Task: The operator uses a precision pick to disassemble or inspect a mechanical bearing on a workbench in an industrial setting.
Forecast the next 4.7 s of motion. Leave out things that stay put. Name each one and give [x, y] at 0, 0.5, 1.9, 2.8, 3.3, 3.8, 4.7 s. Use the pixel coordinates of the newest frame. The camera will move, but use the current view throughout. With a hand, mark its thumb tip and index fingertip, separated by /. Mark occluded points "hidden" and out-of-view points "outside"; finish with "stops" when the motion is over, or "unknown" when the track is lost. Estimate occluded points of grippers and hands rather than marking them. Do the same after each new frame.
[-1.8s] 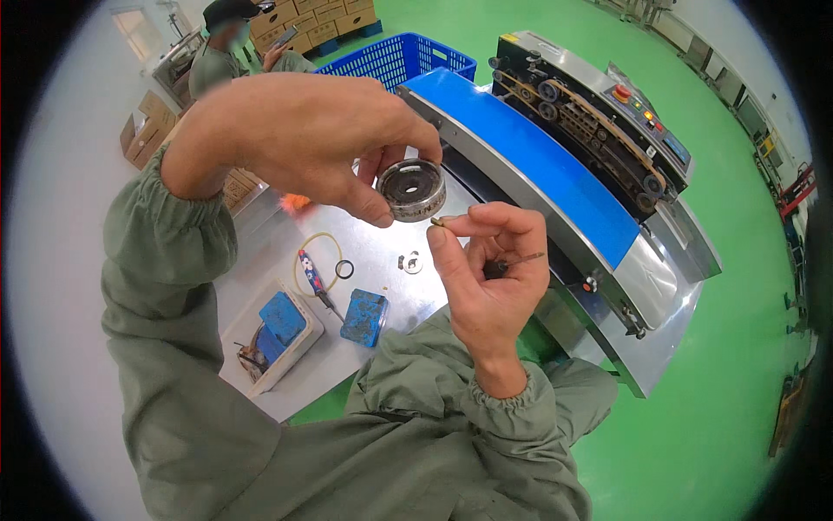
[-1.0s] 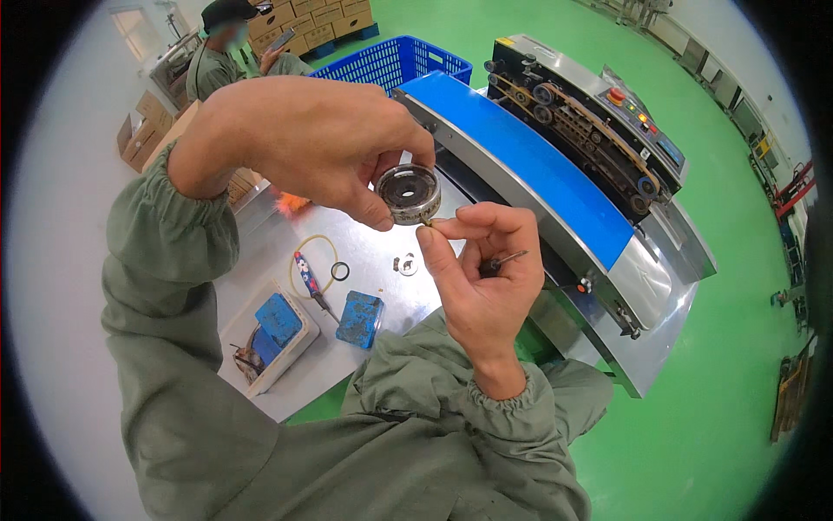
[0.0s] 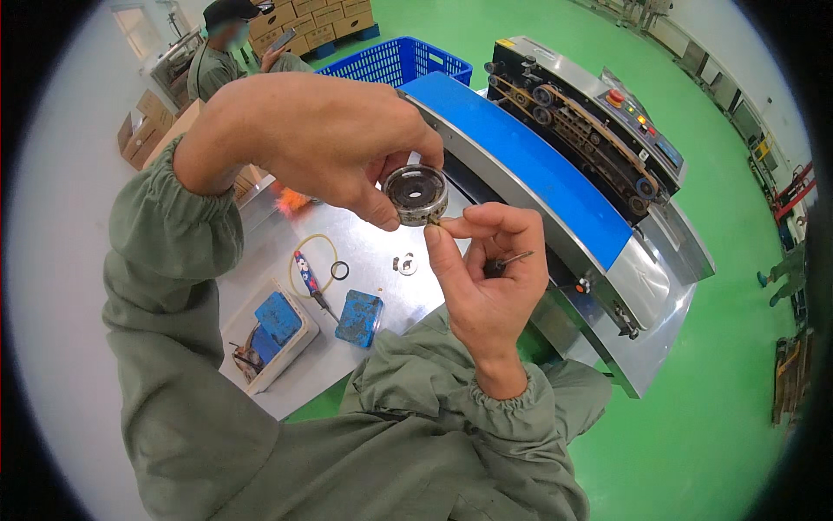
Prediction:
round metal bearing wheel: [415, 195] [419, 196] [415, 194] [414, 197] [415, 197] [417, 208] [427, 217]
black-handled precision pick: [501, 264] [497, 272] [506, 275] [490, 266] [486, 263] [484, 236] [509, 231]
small brass piece: [433, 221] [433, 223] [450, 222] [434, 224] hidden hidden hidden
left hand: [380, 217]/[417, 170] [382, 216]/[418, 170] [377, 217]/[413, 169] [378, 219]/[416, 169] [378, 218]/[415, 167] [378, 228]/[417, 182] [385, 246]/[450, 194]
right hand: [432, 233]/[472, 212] [428, 237]/[462, 220] [446, 234]/[459, 217] [427, 234]/[442, 229] [422, 231]/[439, 229] [425, 233]/[456, 192] [480, 223]/[467, 199]

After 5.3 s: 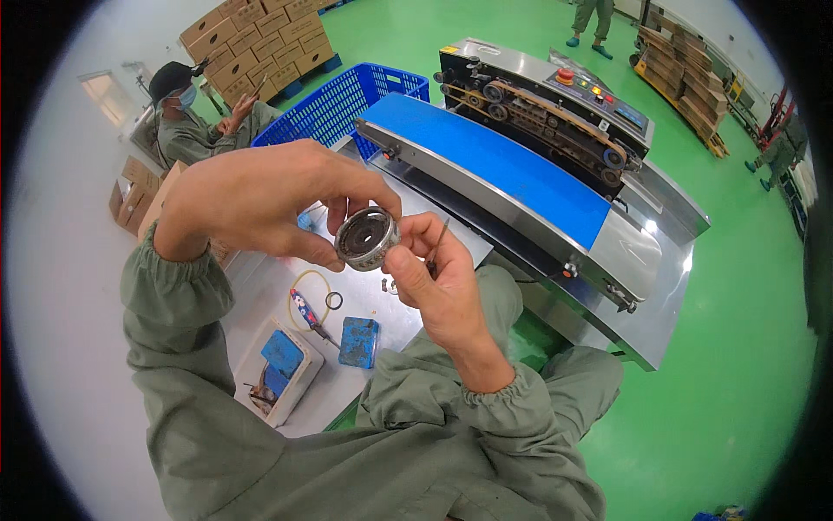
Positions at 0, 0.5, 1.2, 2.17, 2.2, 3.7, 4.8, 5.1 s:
round metal bearing wheel: [367, 240] [366, 244] [367, 236] [375, 239] [376, 238] [341, 236] [248, 281] [258, 283]
black-handled precision pick: [435, 254] [438, 248] [437, 270] [430, 268] [431, 267] [499, 282] [486, 319] [479, 318]
left hand: [328, 277]/[385, 217] [325, 277]/[385, 222] [342, 265]/[357, 218] [329, 263]/[352, 224] [332, 263]/[354, 223] [345, 263]/[337, 206] [211, 314]/[262, 234] [216, 316]/[272, 236]
right hand: [393, 251]/[389, 237] [404, 244]/[395, 238] [366, 281]/[389, 211] [352, 276]/[377, 209] [353, 275]/[379, 208] [490, 273]/[481, 230] [448, 309]/[434, 295] [442, 308]/[426, 295]

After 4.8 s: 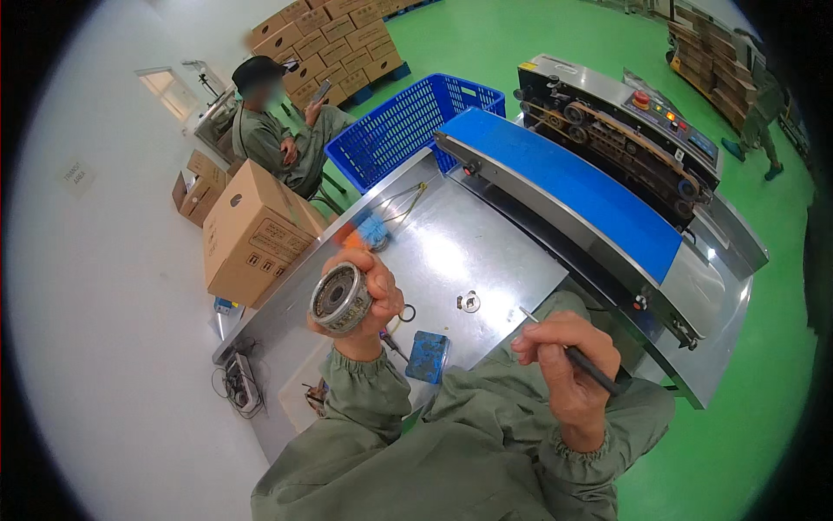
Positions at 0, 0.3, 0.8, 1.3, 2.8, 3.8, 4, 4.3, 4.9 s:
round metal bearing wheel: [340, 298] [350, 301] [359, 303] [409, 273] [359, 282] [451, 313] [457, 314] stops
black-handled precision pick: [575, 356] [569, 354] [569, 351] [575, 348] [571, 348] [537, 333] [535, 333] [537, 333] [531, 326]
left hand: [294, 327]/[359, 253] [300, 329]/[368, 255] [313, 334]/[379, 257] [395, 316]/[415, 230] [311, 300]/[381, 245] [448, 357]/[453, 263] [455, 358]/[461, 267] [456, 356]/[462, 270] [459, 351]/[457, 267]
right hand: [541, 343]/[529, 328] [535, 341]/[522, 327] [535, 337]/[522, 321] [538, 334]/[524, 317] [518, 352]/[544, 334] [482, 341]/[497, 327] [481, 340]/[497, 328] [481, 339]/[500, 330] [475, 330]/[498, 321]

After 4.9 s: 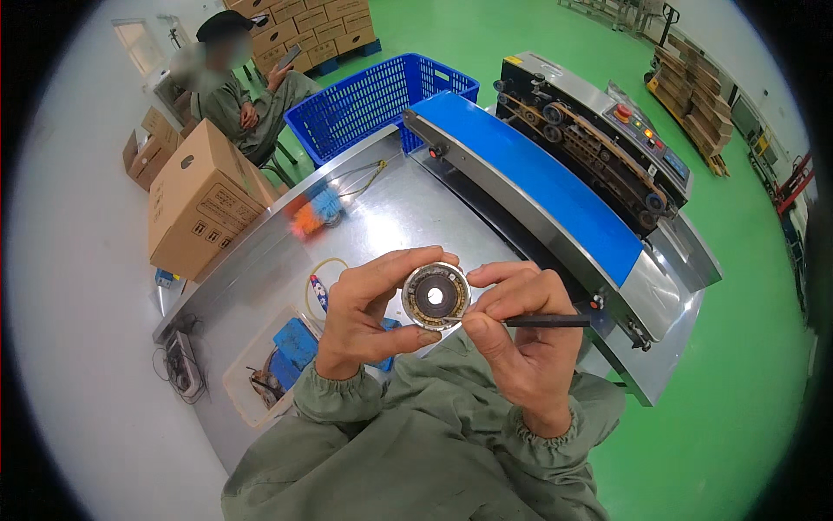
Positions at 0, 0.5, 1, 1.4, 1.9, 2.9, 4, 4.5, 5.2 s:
round metal bearing wheel: [436, 296] [430, 293] [430, 293] [429, 292] [421, 284] [401, 256] [397, 270] [398, 274] [394, 266]
black-handled precision pick: [523, 320] [520, 313] [517, 307] [515, 306] [507, 295] [478, 322] [476, 316] [471, 314] [468, 315]
right hand: [463, 323]/[488, 313] [460, 311]/[480, 308] [457, 312]/[477, 310] [454, 312]/[474, 310] [448, 303]/[466, 300] [433, 291]/[455, 282] [431, 299]/[455, 281] [428, 297]/[449, 283] [427, 297]/[447, 285]

